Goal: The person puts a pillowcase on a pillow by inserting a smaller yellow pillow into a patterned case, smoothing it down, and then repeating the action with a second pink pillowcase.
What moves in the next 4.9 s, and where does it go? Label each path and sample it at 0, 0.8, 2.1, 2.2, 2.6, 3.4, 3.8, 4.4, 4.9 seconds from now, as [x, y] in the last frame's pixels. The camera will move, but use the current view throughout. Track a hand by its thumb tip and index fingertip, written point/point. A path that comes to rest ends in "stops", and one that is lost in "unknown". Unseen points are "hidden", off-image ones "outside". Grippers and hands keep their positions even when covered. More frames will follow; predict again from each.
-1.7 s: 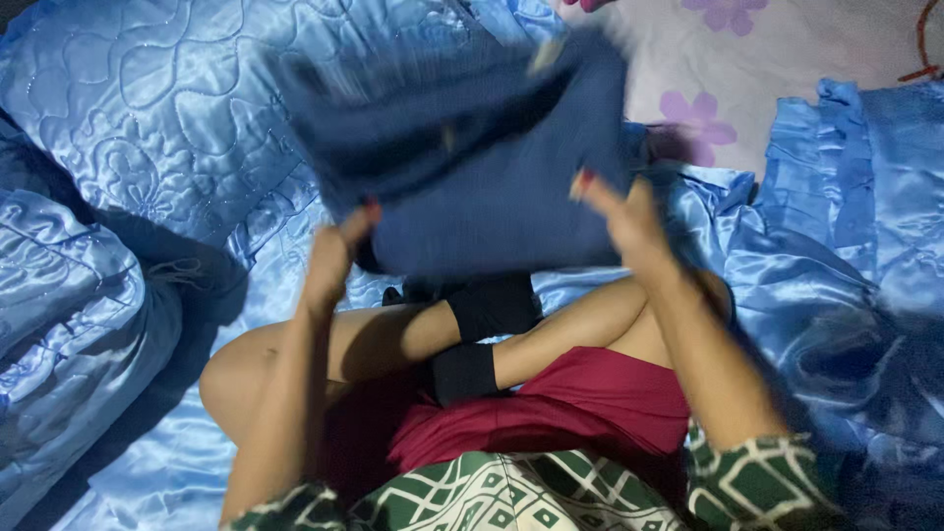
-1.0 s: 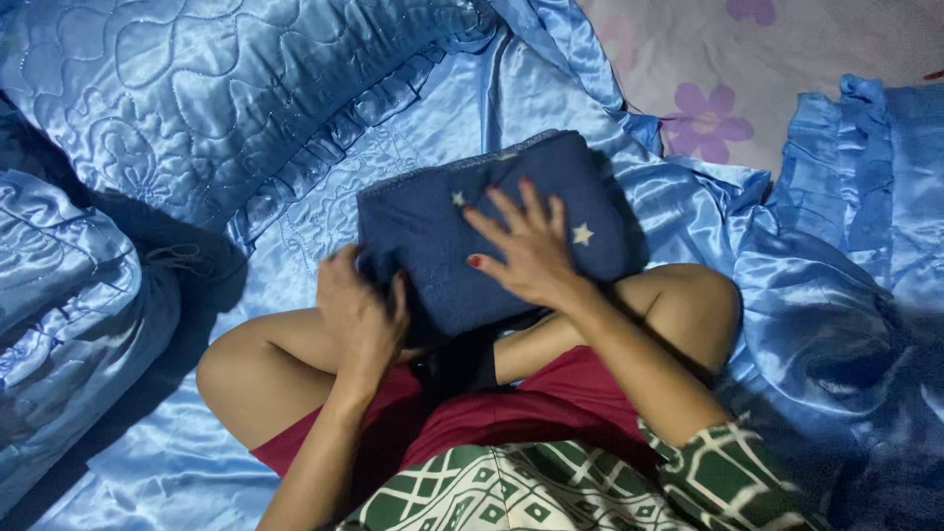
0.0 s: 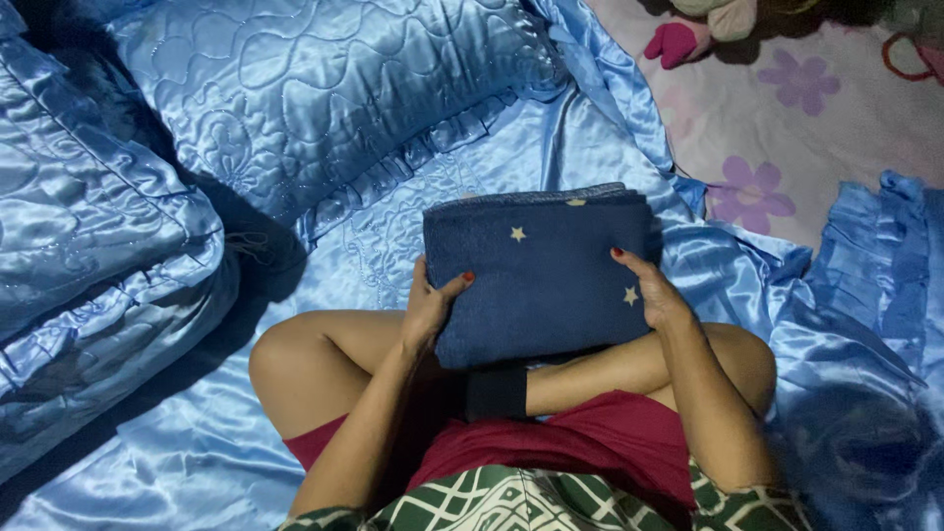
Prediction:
navy blanket with stars: [537, 276] outside outside stops
light blue satin quilt: [892, 280] [892, 280] [892, 280] [892, 280] [892, 280] outside outside [936, 284] [731, 255]
left hand: [469, 276]/[441, 252] outside [519, 241]/[506, 208] [555, 237]/[539, 206] [646, 274]/[647, 251] [774, 244]/[767, 220] [904, 367]/outside [655, 190]/[678, 168] [496, 225]/[498, 213]
right hand: [618, 253]/[611, 257] outside [670, 240]/[690, 225] [678, 251]/[694, 242] [714, 296]/[737, 278] outside [701, 329]/[717, 317] outside [581, 262]/[589, 193]

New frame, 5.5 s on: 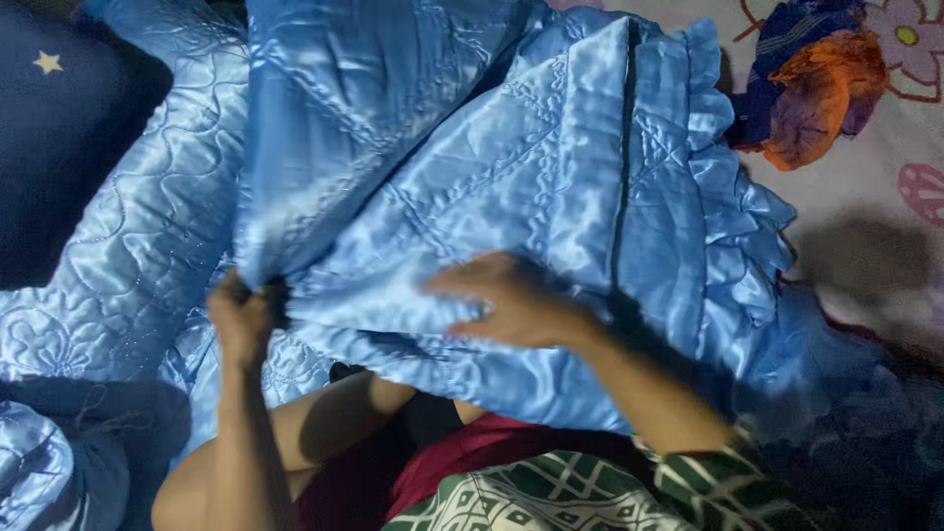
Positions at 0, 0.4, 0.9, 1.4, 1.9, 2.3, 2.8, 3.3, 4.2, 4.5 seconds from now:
light blue satin quilt: [494, 221] [439, 240] [437, 245] [415, 99] [415, 129] [453, 225] [452, 236] [401, 266] [370, 290] [370, 277]
left hand: [271, 283]/[269, 274] [224, 325]/[195, 310] [294, 368]/[304, 315] [148, 153]/[112, 170] [156, 181]/[143, 186] [155, 371]/[146, 380] [240, 294]/[217, 288] [135, 384]/[133, 371] [142, 479]/[152, 470] [137, 463]/[147, 453]
right hand: [454, 335]/[429, 289] [659, 293]/[695, 261] [651, 206]/[643, 184] [385, 185]/[367, 119] [526, 204]/[503, 188] [691, 321]/[682, 288] [704, 296]/[701, 317] [730, 88]/[769, 29] [385, 275]/[387, 226] [350, 304]/[347, 252]

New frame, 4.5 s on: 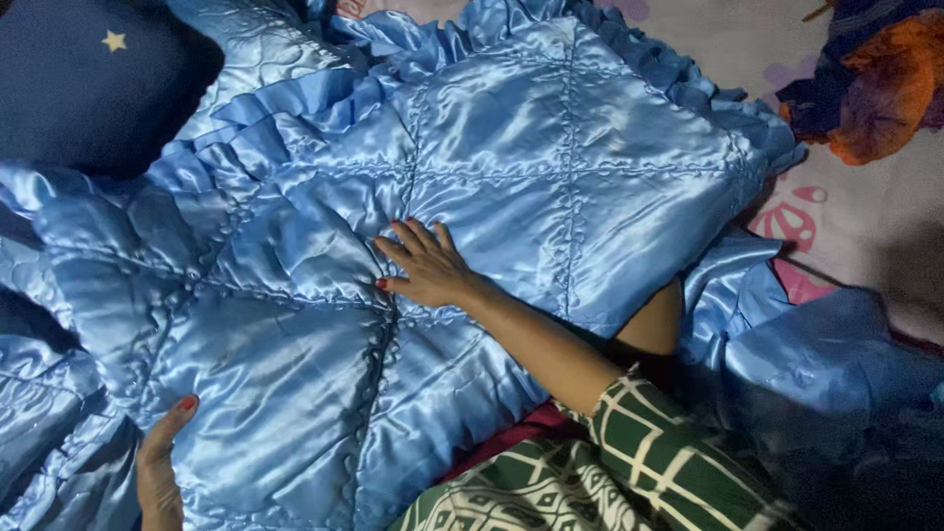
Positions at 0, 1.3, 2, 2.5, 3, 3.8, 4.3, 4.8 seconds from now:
light blue satin quilt: [398, 258] [522, 196] [484, 89] [583, 133] [588, 106] [606, 147] [609, 157] [550, 128]
left hand: [183, 416]/[192, 408] [413, 277]/[373, 241] [426, 215]/[388, 157] [527, 116]/[519, 81] [399, 89]/[382, 88] [423, 136]/[388, 147] [462, 131]/[450, 147] [359, 85]/[351, 75]
right hand: [378, 284]/[378, 233] [717, 224]/[702, 186] [739, 8]/outside [744, 153]/[772, 149] [692, 273]/[748, 196] [802, 236]/[803, 232] [747, 174]/[736, 171] [759, 117]/[756, 107]

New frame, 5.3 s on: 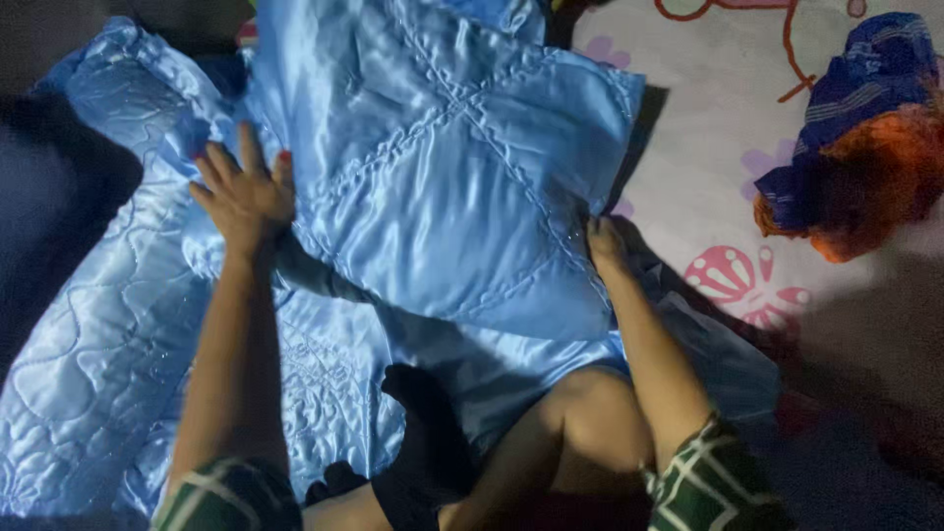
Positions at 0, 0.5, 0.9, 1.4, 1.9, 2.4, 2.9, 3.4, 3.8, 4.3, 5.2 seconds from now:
light blue satin quilt: [443, 170] [432, 168] [430, 175] [423, 164] [434, 192] [434, 192] [434, 192] [434, 192] [434, 192] [434, 192] hidden
left hand: [283, 158]/[230, 125] [419, 228]/[396, 173] [339, 238]/[265, 231] [258, 158]/[143, 124] [382, 263]/[316, 221] [399, 343]/[368, 295] [220, 529]/[131, 515] outside outside outside outside
right hand: [593, 204]/[605, 212] [500, 237]/[528, 183] [509, 248]/[544, 206] [519, 314]/[536, 286] [498, 306]/[569, 265] [467, 330]/[495, 273] [405, 410]/[409, 352] outside/[220, 523] outside outside outside

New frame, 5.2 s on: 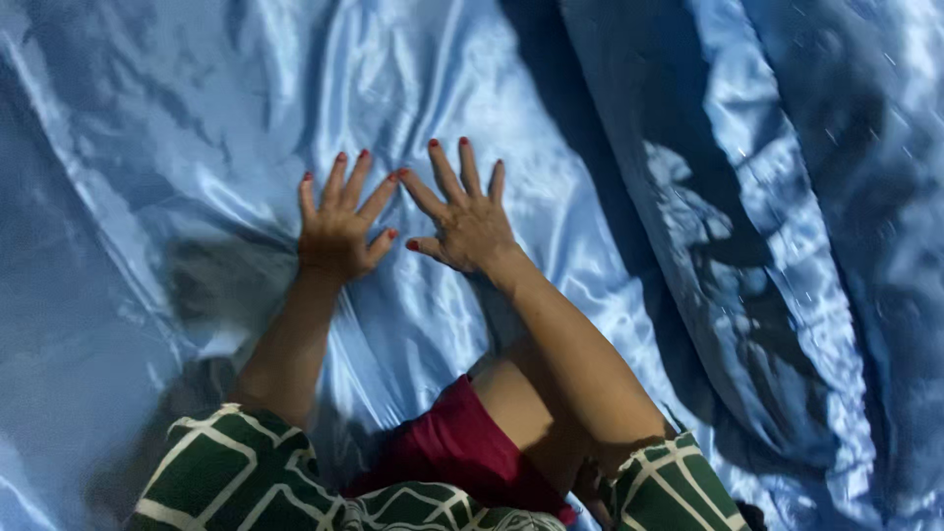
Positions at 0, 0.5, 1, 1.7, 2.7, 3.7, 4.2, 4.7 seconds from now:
left hand: [393, 232]/[390, 178] [397, 225]/[390, 168] [392, 209]/[385, 153] [180, 340]/[133, 291] [169, 324]/[124, 281] [330, 523]/[328, 458] [328, 445]/[275, 362] outside
right hand: [409, 252]/[403, 173] [404, 222]/[399, 158] [415, 197]/[414, 139] [314, 281]/[305, 203] [287, 350]/[287, 284] outside/[498, 516] [531, 463]/[574, 434] [399, 519]/[406, 494]

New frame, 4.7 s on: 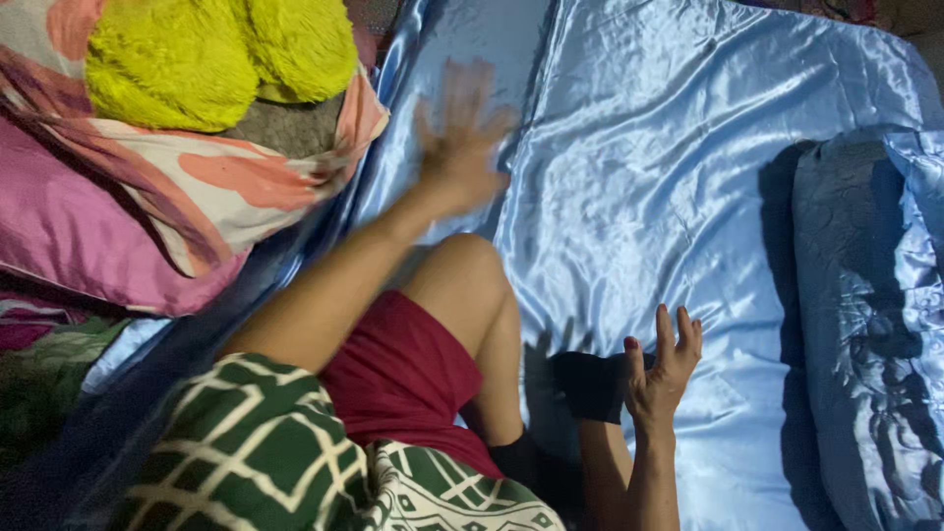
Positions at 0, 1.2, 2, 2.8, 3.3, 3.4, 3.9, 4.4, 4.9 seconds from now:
floral patterned pillowcase: [192, 162] [538, 284] [629, 303] [601, 307] [595, 298] [603, 291] [605, 296] [606, 304] [677, 277]
fluffy yellow pillow: [214, 56] [770, 200] [684, 513] [720, 501] [701, 474] [672, 460] [695, 488] [640, 504] [609, 411]
left hand: [506, 178]/[509, 115] [562, 218]/[597, 160] [607, 435]/[631, 379] [613, 431]/[627, 421] [572, 238]/[558, 180] [597, 233]/[597, 176] [655, 292]/[675, 254] [549, 204]/[518, 168] [664, 146]/[685, 90]
right hand: [634, 337]/[669, 309] [624, 360]/[656, 349] outside [545, 450]/[586, 426] [547, 444]/[574, 412] [611, 455]/[631, 420] [649, 333]/[689, 315] [722, 438]/[712, 438] [736, 445]/[733, 455]

